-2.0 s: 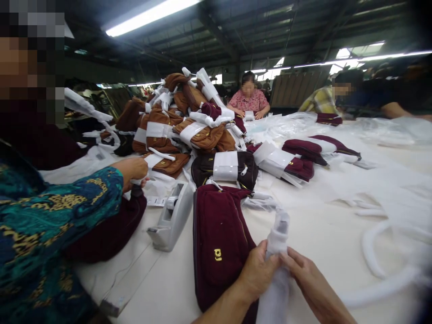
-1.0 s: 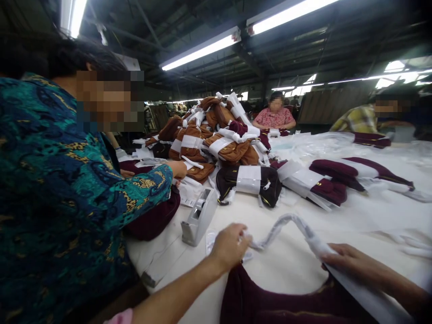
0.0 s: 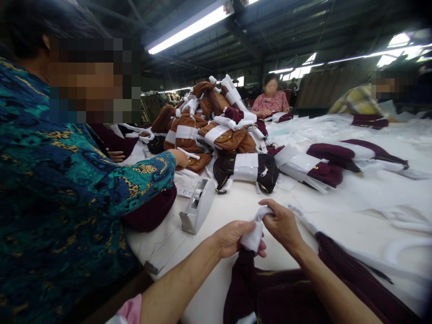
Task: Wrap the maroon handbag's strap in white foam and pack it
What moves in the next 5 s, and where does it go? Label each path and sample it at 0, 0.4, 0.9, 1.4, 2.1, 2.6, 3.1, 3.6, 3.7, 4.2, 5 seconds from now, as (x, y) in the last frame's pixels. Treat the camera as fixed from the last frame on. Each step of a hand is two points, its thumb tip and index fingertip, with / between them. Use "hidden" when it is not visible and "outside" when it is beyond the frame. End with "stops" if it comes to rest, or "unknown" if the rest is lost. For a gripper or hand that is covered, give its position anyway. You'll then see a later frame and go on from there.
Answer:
maroon handbag: (290, 295) (293, 283) (295, 286) (299, 293) (298, 300) (298, 308) (300, 312) (301, 318) (301, 318) (302, 321) (314, 318)
white foam strap wrap: (263, 216) (277, 209) (278, 216) (280, 226) (281, 224) (282, 223) (281, 224) stops
left hand: (258, 223)/(262, 237) (255, 256)/(254, 253) (276, 236)/(272, 218) (279, 260)/(267, 247) (278, 265)/(261, 245) (278, 276)/(269, 265) (273, 256)/(276, 258) (271, 266)/(272, 260) (273, 269)/(273, 256) (275, 273)/(273, 260) (267, 261)/(264, 259)
right hand: (268, 217)/(260, 208) (283, 212)/(275, 206) (285, 217)/(276, 206) (291, 225)/(282, 218) (300, 236)/(293, 209) (281, 260)/(268, 246) (288, 264)/(280, 263) (284, 272)/(275, 271) (286, 270)/(276, 268) (281, 264)/(274, 263) (292, 254)/(294, 263)

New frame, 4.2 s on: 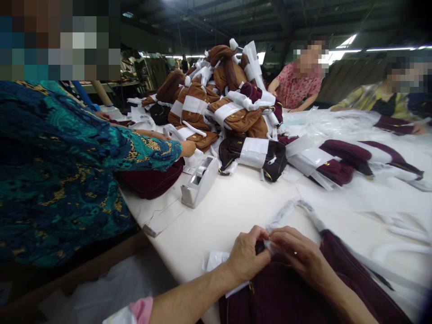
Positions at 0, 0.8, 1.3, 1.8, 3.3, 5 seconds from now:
maroon handbag: (290, 295) (303, 295) (328, 305) (322, 303) (317, 308) hidden
left hand: (270, 253)/(270, 242) (265, 241)/(260, 239) (262, 238)/(261, 245) (265, 245)/(260, 240) (276, 272)/(274, 272) unknown
right hand: (278, 246)/(271, 244) (293, 239)/(291, 246) (273, 229)/(271, 233) (272, 231)/(268, 231) (304, 276)/(290, 260) (183, 183)/(186, 186)

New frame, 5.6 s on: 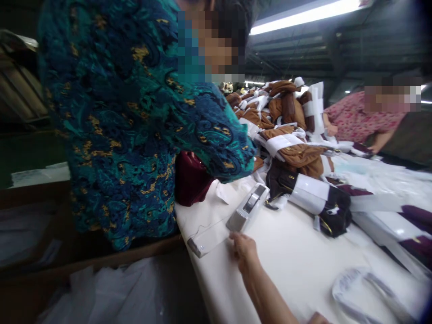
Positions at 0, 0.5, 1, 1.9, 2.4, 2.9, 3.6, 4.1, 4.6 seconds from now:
white foam strap wrap: hidden (347, 280) (352, 281) (347, 282) (348, 283) (352, 283) (360, 289) (366, 286) (378, 287)
piece of clear tape: (231, 234) outside outside outside outside outside hidden hidden hidden
right hand: (225, 230)/(231, 239) outside outside outside outside outside outside outside outside

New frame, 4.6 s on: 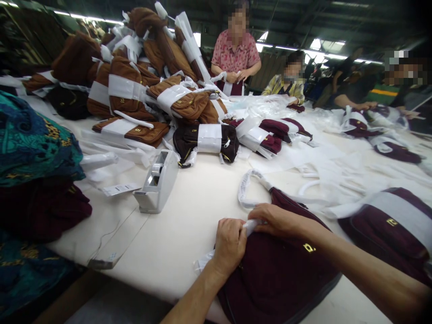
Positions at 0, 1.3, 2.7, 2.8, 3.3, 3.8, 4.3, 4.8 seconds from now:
maroon handbag: (283, 265) (293, 245) (251, 241) (249, 231) (250, 230) (240, 225) (245, 223) (251, 227)
white foam strap wrap: (244, 184) (249, 183) (249, 183) (247, 174) (252, 171) (248, 172) (249, 170) (258, 175)
left hand: (243, 229)/(245, 233) (231, 201)/(232, 203) (219, 192)/(215, 179) (217, 185)/(212, 172) (233, 193)/(234, 187) (213, 180)/(210, 184) (210, 181)/(207, 183) (244, 201)/(238, 196)
right hand: (255, 227)/(251, 224) (228, 215)/(231, 223) (297, 232)/(297, 226) (292, 222)/(292, 216) (262, 193)/(254, 192) (218, 183)/(214, 184) (255, 197)/(255, 201) (289, 205)/(286, 212)

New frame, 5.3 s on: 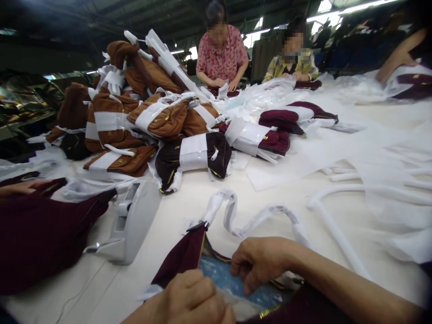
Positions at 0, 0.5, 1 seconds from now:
maroon handbag: (250, 302) (254, 306) outside
light blue plastic bag: (226, 277) (220, 272) (279, 222)
left hand: (233, 309)/(228, 314) (237, 314)/(227, 312) (235, 302)/(225, 295)
right hand: (253, 290)/(236, 278) (232, 272)/(235, 274) (312, 195)/(318, 206)

